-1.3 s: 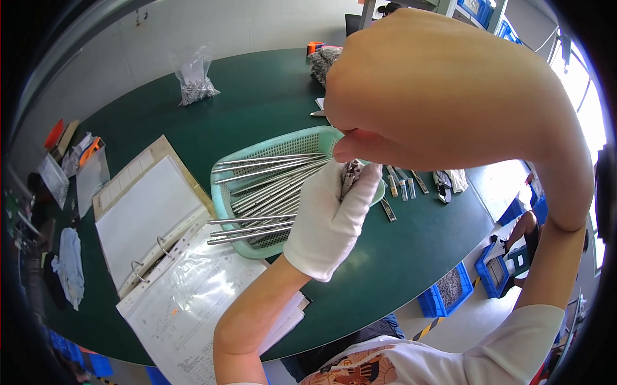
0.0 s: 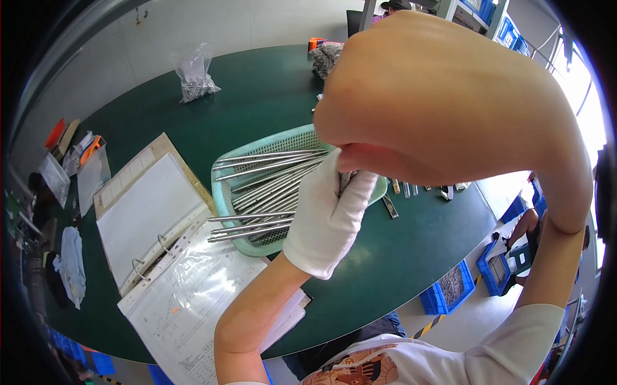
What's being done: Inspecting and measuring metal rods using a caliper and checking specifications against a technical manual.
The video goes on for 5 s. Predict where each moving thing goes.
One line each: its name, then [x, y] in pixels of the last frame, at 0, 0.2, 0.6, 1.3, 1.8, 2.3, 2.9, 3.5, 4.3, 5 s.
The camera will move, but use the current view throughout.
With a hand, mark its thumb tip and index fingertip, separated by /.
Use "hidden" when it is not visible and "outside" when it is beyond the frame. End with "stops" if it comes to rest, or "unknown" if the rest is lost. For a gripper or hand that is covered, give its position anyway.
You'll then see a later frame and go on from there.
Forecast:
small dark thread plug gauge: hidden hidden hidden [348, 148] [359, 123] [350, 154] [355, 133] [358, 141] hidden hidden
left hand: [369, 167]/[370, 175] [369, 166]/[370, 173] [375, 164]/[375, 171] [365, 164]/[363, 177] [373, 164]/[370, 175] [369, 164]/[369, 170] [367, 167]/[368, 168] [373, 169]/[371, 176] [379, 165]/[373, 158] [408, 162]/[392, 168]
right hand: [379, 160]/[376, 148] [372, 159]/[368, 148] [393, 152]/[390, 137] [427, 141]/[427, 127] [443, 147]/[445, 132] [400, 144]/[400, 126] [416, 158]/[419, 137] [455, 161]/[457, 145] [386, 161]/[386, 137] [433, 144]/[419, 118]

